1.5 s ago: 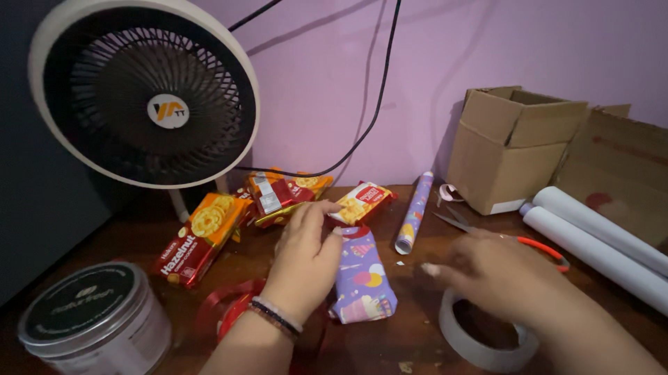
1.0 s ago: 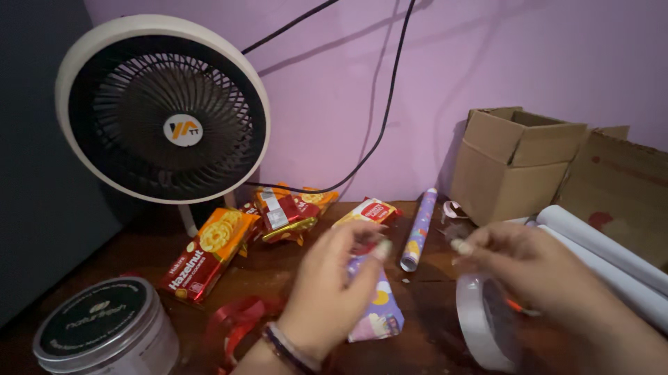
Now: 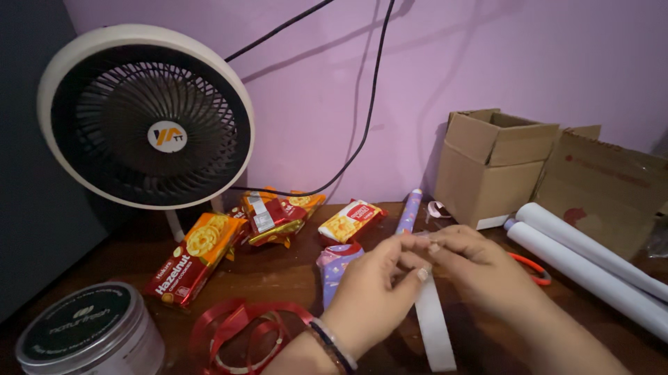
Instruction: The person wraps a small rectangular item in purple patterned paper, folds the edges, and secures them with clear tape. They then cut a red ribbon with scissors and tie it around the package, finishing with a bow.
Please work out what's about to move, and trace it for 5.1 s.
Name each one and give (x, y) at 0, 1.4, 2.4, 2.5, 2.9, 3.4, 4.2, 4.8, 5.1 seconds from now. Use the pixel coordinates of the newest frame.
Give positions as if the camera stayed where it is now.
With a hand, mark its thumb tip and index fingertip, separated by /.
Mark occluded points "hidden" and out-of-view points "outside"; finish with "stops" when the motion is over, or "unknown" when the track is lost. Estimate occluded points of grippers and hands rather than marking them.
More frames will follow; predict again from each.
roll of clear tape: (432, 321) (432, 317) (411, 303) (413, 308) (408, 316) (403, 327) (400, 311) (414, 317) (408, 319)
orange-handled scissors: (522, 266) (486, 262) (442, 273) (468, 266) (527, 296) (510, 284) (456, 287) (476, 258) (529, 242)
left hand: (428, 272)/(430, 246) (415, 276)/(423, 222) (393, 248)/(368, 193) (397, 251)/(370, 191) (403, 274)/(396, 190) (397, 280)/(416, 222) (402, 253)/(379, 183) (390, 232)/(375, 158) (399, 242)/(383, 154)
right hand: (433, 247)/(422, 247) (514, 300)/(518, 279) (423, 291)/(421, 268) (459, 280)/(452, 266) (524, 323)/(499, 287) (516, 322)/(486, 281) (400, 322)/(421, 281) (445, 283)/(448, 260) (493, 258)/(507, 239)

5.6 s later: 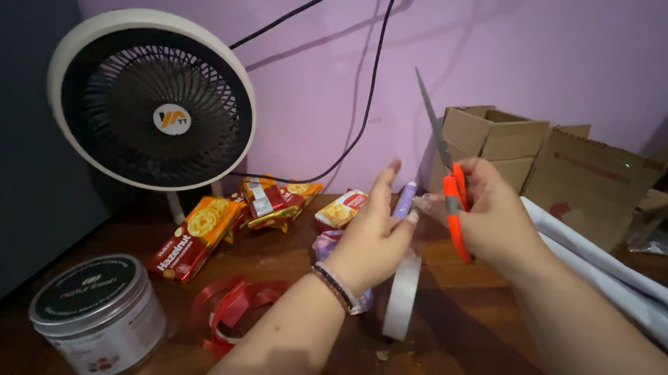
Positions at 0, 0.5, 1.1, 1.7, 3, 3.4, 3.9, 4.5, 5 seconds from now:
roll of clear tape: (402, 296) (404, 292) (400, 286) (406, 287) (411, 292) (415, 292) (420, 292) (416, 286) (425, 266)
orange-handled scissors: (452, 182) (439, 184) (515, 213) (503, 252) (485, 246) (483, 240) (486, 238) (474, 238) (465, 235)
left hand: (411, 221)/(395, 162) (417, 227)/(420, 210) (412, 242)/(427, 208) (420, 250)/(430, 201) (426, 253)/(437, 202) (429, 253)/(440, 198) (432, 250)/(442, 197) (424, 245)/(459, 212) (406, 225)/(429, 186)
right hand: (433, 199)/(446, 176) (441, 208)/(449, 181) (493, 228)/(508, 208) (496, 284)/(495, 255) (475, 277)/(489, 262) (466, 277)/(480, 250) (467, 280)/(488, 250) (454, 278)/(489, 248) (447, 266)/(484, 248)

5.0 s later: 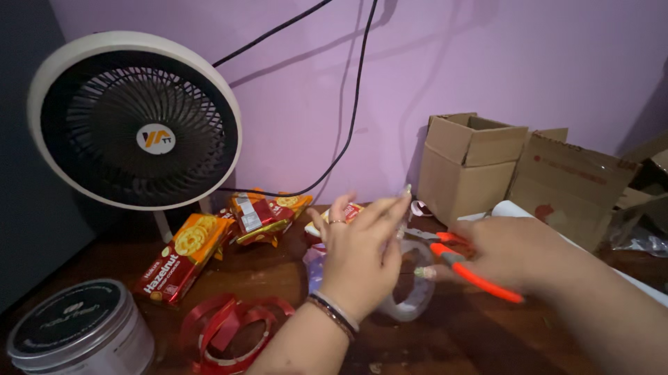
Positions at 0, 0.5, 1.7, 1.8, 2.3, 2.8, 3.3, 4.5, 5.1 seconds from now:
roll of clear tape: (407, 279) (411, 262) (401, 275) (404, 281) (397, 279) (451, 268) stops
orange-handled scissors: (443, 248) (432, 236) (468, 252) (468, 265) (460, 270) stops
small red ribbon bow: (324, 246) (324, 246) (324, 246) (324, 246) (324, 246) (324, 246) (324, 246) (337, 241) (340, 241)
piece of clear tape: hidden hidden (403, 202) (395, 202) (364, 190) (322, 195) (323, 198) hidden (364, 184)
left hand: (392, 237)/(412, 197) (405, 248)/(420, 204) (404, 242)/(403, 193) (401, 239)/(396, 190) (373, 226)/(364, 180) (315, 204)/(301, 173) (318, 213)/(298, 183) (332, 252)/(326, 248) (332, 245)/(331, 239)
right hand: (434, 275)/(471, 255) (427, 267)/(465, 228) (464, 282)/(501, 275) (463, 299)/(503, 299) (391, 273)/(386, 266) (370, 212)/(358, 209) (341, 213)/(330, 211) (351, 241)/(361, 198) (353, 234)/(367, 195)

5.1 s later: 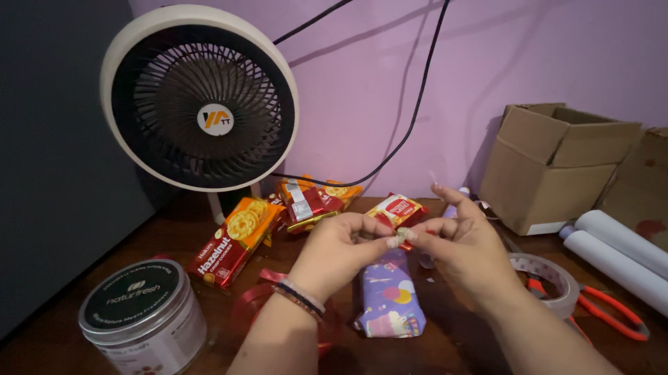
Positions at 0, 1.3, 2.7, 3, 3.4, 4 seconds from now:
small red ribbon bow: (402, 240) (389, 230) (401, 241) (394, 229) (399, 227) (390, 223)
piece of clear tape: (433, 179) (423, 187) (449, 175) (451, 171) (449, 175) (432, 180)
left hand: (394, 244)/(392, 237) (381, 234)/(384, 254) (393, 231)/(399, 258) (394, 238)/(394, 250) (400, 239)/(399, 254) (383, 239)/(389, 242)
right hand: (417, 234)/(433, 191) (407, 249)/(427, 191) (413, 232)/(450, 187) (415, 226)/(457, 184) (411, 232)/(450, 187) (406, 237)/(433, 192)

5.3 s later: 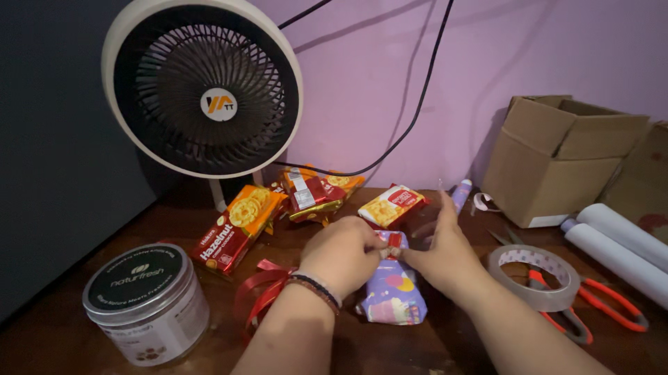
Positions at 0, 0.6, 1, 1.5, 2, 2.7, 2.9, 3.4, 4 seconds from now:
package wrapped in purple patterned paper: (392, 279) (392, 279) (392, 279) (393, 282) (393, 283) (396, 284) (396, 283) (396, 277) (399, 223)
small red ribbon bow: (391, 243) (391, 242) (390, 244) (390, 242) (389, 244) (392, 245) (392, 246) (387, 242) (395, 204)
left hand: (384, 256)/(381, 248) (390, 258)/(393, 247) (383, 261)/(388, 248) (391, 258)/(388, 248) (387, 250)/(387, 246) (384, 260)/(395, 244) (383, 260)/(394, 243) (375, 255)/(363, 230) (367, 189)/(368, 163)
right hand: (395, 252)/(446, 188) (397, 253)/(446, 195) (409, 238)/(433, 201) (394, 258)/(409, 265) (388, 260)/(400, 265) (392, 265)/(413, 272) (392, 263)/(406, 273) (397, 259)/(406, 265) (409, 226)/(405, 194)

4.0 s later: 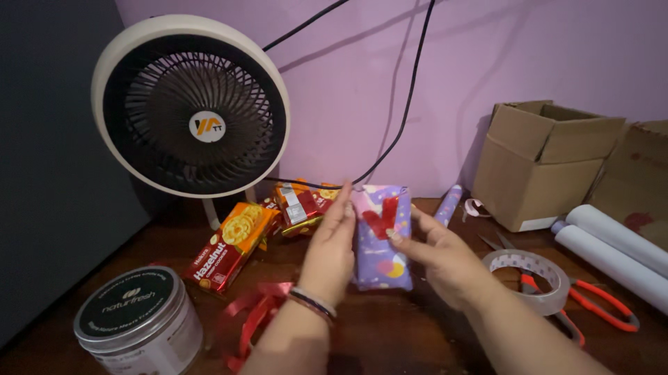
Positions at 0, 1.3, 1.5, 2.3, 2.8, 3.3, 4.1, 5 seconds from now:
package wrapped in purple patterned paper: (382, 239) (342, 243) (338, 244) (366, 252) (371, 236) (352, 247) stops
small red ribbon bow: (381, 219) (323, 218) (316, 220) (347, 251) (355, 219) (350, 222) stops
left hand: (352, 206)/(353, 180) (257, 211)/(297, 207) (247, 211)/(290, 210) (332, 216)/(340, 219) (321, 215)/(321, 209) (334, 225)/(327, 207) (375, 259)/(359, 192) (370, 250)/(347, 187)
right hand: (396, 240)/(391, 208) (361, 289)/(369, 220) (357, 292)/(364, 225) (380, 288)/(380, 216) (384, 253)/(398, 222) (357, 274)/(366, 252) (390, 262)/(394, 192) (428, 210)/(426, 178)

